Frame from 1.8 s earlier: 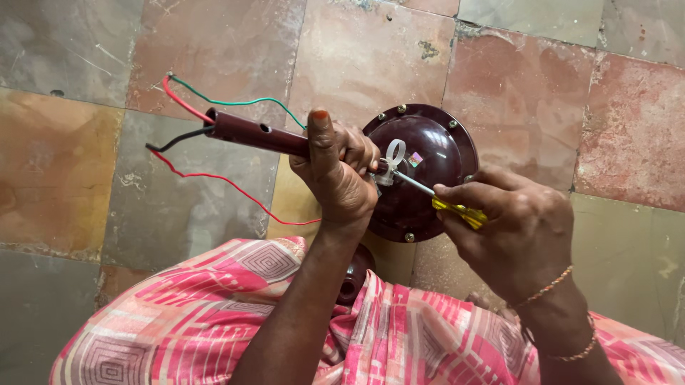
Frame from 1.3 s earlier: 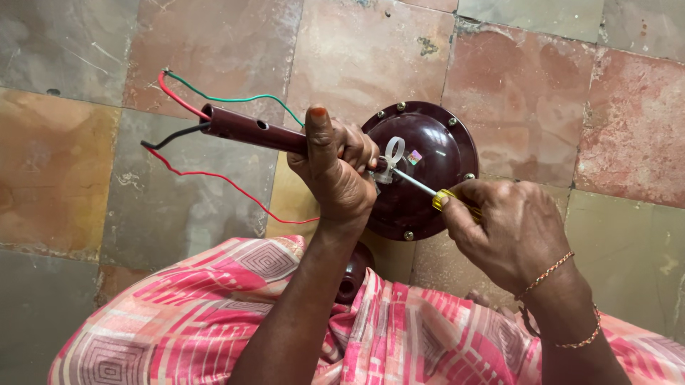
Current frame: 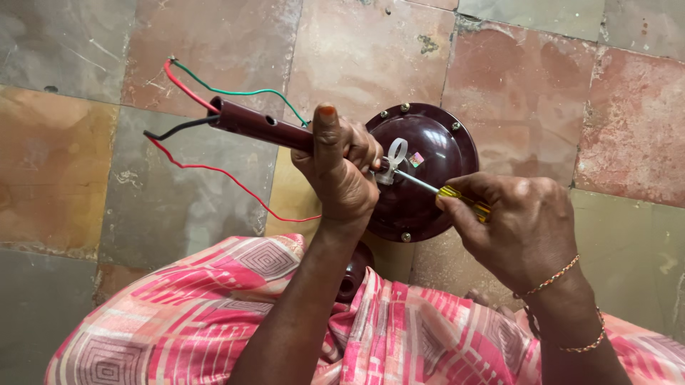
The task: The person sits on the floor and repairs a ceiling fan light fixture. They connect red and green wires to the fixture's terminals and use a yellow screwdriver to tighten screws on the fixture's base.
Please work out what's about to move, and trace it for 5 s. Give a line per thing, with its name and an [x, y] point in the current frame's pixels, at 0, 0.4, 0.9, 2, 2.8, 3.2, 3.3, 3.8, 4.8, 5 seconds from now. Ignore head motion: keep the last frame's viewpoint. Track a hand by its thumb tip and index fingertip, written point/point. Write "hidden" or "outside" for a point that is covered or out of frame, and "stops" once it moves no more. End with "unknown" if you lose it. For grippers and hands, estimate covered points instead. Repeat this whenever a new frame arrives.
yellow-handled screwdriver: [446, 196] [442, 191] [444, 194] [448, 193] [429, 203] [447, 194] stops
left hand: [326, 111]/[336, 156] [314, 108]/[330, 154] [324, 110]/[335, 155] [328, 105]/[338, 152] [319, 102]/[335, 150] [326, 104]/[337, 151] [327, 104]/[337, 151] [314, 103]/[330, 151] [321, 101]/[334, 147] [326, 103]/[337, 150]
right hand: [443, 197]/[450, 189] [436, 196]/[447, 185] [434, 202]/[453, 178] [438, 199]/[459, 188] [433, 222]/[418, 185] [441, 207]/[439, 178] [441, 204]/[449, 188] [444, 185]/[458, 181] [454, 196]/[463, 187] [448, 197]/[462, 185]

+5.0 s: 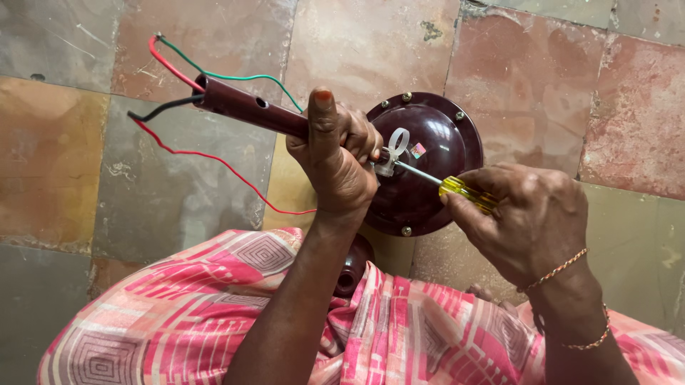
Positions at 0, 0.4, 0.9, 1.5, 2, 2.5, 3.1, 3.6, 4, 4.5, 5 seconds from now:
maroon fan motor with downrod: [415, 164] [414, 163] [413, 160] [410, 165] [410, 163] [412, 162] [408, 165] [411, 168] [417, 166] [425, 151] [434, 148]
yellow-handled screwdriver: [447, 186] [446, 187] [442, 182] [445, 187] [444, 189] [448, 183] [461, 173] [436, 159] [467, 158] [491, 163] [513, 157]
red and green wires: [157, 81] [157, 81] [157, 81] [157, 81] [157, 81] [157, 81] [157, 81] [157, 81] [157, 81] [157, 81] [422, 98]
left hand: [321, 96]/[332, 145] [310, 96]/[328, 144] [305, 97]/[324, 143] [319, 98]/[331, 146] [317, 97]/[329, 145] [321, 97]/[333, 146] [334, 103]/[342, 147] [420, 135]/[407, 146] [446, 156]/[440, 118] [417, 170]/[426, 114] [337, 160]/[347, 85]
right hand: [447, 193]/[461, 180] [434, 193]/[455, 175] [440, 188]/[454, 174] [442, 188]/[453, 182] [440, 189]/[455, 191] [441, 185]/[455, 169] [450, 170]/[457, 158] [412, 171]/[422, 164] [432, 164]/[434, 158] [426, 182]/[449, 129] [448, 161]/[468, 138]

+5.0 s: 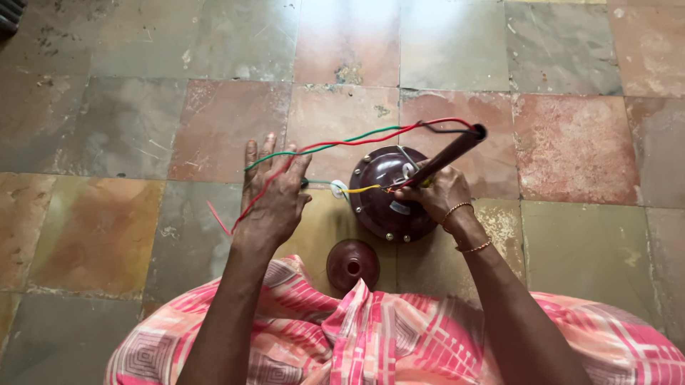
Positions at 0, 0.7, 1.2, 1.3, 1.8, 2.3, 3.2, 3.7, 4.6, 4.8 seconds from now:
maroon fan motor with downrod: [397, 194] [411, 171] stops
yellow-handled screwdriver: [422, 176] [485, 170] [494, 177] [495, 175] [501, 171] [496, 201] [441, 214] stops
white cylindrical capacitor: [338, 189] [338, 189] [338, 189] [338, 189] [338, 189] [338, 189] [471, 131] [462, 181] [438, 166] [440, 165]
red and green wires: [337, 143] [341, 109] [453, 63] stops
left hand: [310, 199]/[308, 150] [326, 184]/[275, 134] [371, 196]/[351, 132] [377, 181]/[378, 123] [382, 164]/[383, 122] [440, 145]/[410, 123] [416, 158]/[447, 136] [400, 183]/[394, 161] [418, 186]/[410, 172] [417, 185]/[411, 171]
right hand: [397, 195]/[411, 179] [474, 170]/[476, 160] [472, 184]/[475, 170] [472, 185]/[476, 168] [477, 184]/[482, 169] [485, 199]/[485, 206] [452, 160]/[450, 139] [454, 155]/[458, 143] [443, 154]/[444, 154] [443, 153]/[443, 154]

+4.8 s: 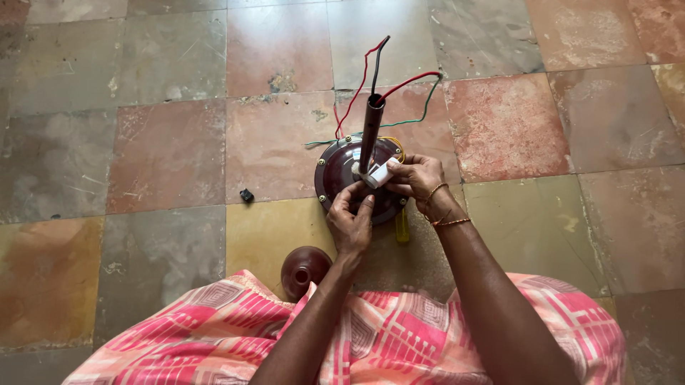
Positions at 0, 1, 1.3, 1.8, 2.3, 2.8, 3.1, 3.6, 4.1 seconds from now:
white cylindrical capacitor: [382, 173] [372, 173] [371, 170] [373, 171] [368, 177] [364, 189] [363, 188] [335, 196] [335, 196]
red and green wires: [380, 82] [380, 82] [380, 82] [380, 82] [380, 82] [380, 82] [380, 82] [380, 82] [372, 96]
left hand: [370, 196]/[362, 183] [391, 230]/[373, 189] [410, 240]/[376, 189] [405, 241]/[374, 185] [396, 231]/[346, 184] [377, 221]/[349, 171] [352, 215]/[331, 172] [325, 220]/[315, 194] [320, 96]/[389, 102]
right hand: [391, 162]/[392, 162] [393, 163]/[392, 161] [391, 162]/[391, 158] [393, 161]/[392, 161] [384, 167]/[385, 166] [383, 168]/[382, 174] [388, 167]/[385, 162] [396, 139]/[397, 65] [336, 177]/[352, 150]

